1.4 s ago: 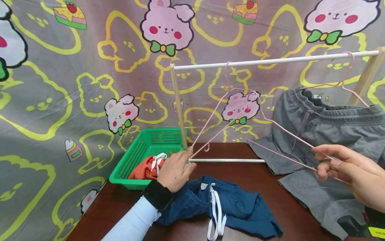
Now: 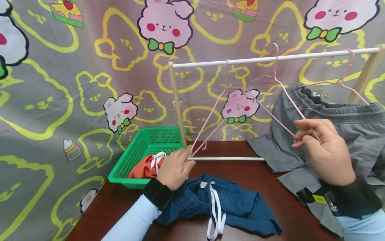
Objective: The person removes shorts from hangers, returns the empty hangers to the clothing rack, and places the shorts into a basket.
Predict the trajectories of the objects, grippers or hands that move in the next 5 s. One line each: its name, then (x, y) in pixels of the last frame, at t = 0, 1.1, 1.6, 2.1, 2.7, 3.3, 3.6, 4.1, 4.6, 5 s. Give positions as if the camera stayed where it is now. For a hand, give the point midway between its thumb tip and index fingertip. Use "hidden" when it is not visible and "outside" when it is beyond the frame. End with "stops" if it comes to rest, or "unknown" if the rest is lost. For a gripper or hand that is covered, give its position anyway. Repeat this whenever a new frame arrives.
pink wire hanger: (281, 104) (273, 116) (272, 116) stops
blue shorts with white drawstring: (218, 202) (218, 202) (218, 202) (218, 202) (218, 202) (218, 202) (218, 202) (218, 202) (188, 201) (186, 202)
left hand: (193, 156) (186, 156) (169, 155) (144, 156) (132, 159) stops
right hand: (302, 130) (288, 141) (283, 147) (279, 150) (275, 155) (246, 171) (225, 181) (203, 190) (195, 195) (197, 191)

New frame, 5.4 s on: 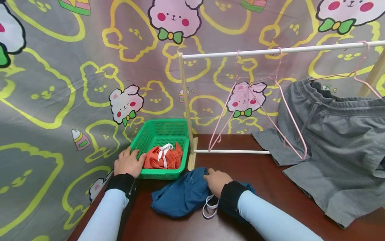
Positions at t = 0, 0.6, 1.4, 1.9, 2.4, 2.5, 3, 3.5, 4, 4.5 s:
blue shorts with white drawstring: (196, 192) (191, 188) (172, 160) (160, 126) (157, 102) (156, 100) (160, 116) (164, 134) (159, 141) (159, 140)
right hand: (206, 181) (202, 176) (180, 143) (168, 108) (161, 86) (161, 84) (164, 102) (168, 121) (167, 129) (166, 131)

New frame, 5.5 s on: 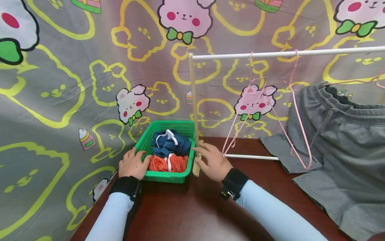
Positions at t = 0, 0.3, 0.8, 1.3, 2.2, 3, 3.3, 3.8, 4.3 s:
right hand: (195, 155) (208, 158) (236, 159) (255, 161) (263, 162) (264, 161) (266, 161) (269, 162) (275, 161)

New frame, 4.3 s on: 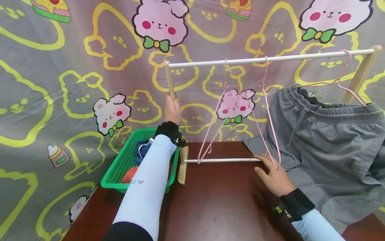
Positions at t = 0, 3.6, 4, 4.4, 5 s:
gray shorts: (324, 149) hidden hidden hidden (291, 173)
pink wire hanger: (337, 88) hidden hidden hidden (282, 128)

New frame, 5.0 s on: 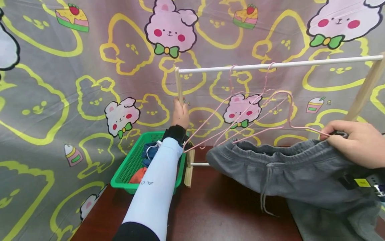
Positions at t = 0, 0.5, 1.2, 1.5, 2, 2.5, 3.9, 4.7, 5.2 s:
gray shorts: (298, 177) (282, 180) (272, 183) (273, 183) (272, 183) (273, 184) (268, 193) (265, 194) (263, 194)
pink wire hanger: (289, 132) (275, 136) (259, 141) (260, 141) (259, 143) (261, 146) (250, 151) (245, 151) (240, 150)
left hand: (184, 100) (184, 100) (182, 103) (181, 109) (211, 140) (215, 153) (224, 159) (230, 157) (224, 153)
right hand: (326, 137) (305, 142) (291, 147) (290, 148) (289, 148) (291, 151) (277, 157) (270, 157) (272, 157)

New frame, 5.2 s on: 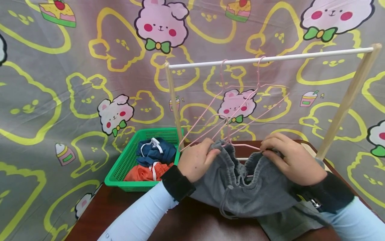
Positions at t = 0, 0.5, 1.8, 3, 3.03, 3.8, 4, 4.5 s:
gray shorts: (254, 189) (252, 185) (243, 173) (239, 180) (239, 180) (233, 184) (231, 186) (234, 188)
pink wire hanger: (232, 146) (227, 141) (219, 132) (220, 133) (220, 133) (223, 137) (223, 139) (226, 144)
left hand: (216, 150) (211, 147) (194, 138) (191, 138) (191, 138) (194, 139) (196, 140) (200, 144)
right hand: (263, 153) (274, 151) (297, 140) (285, 149) (284, 149) (283, 144) (294, 137) (285, 135)

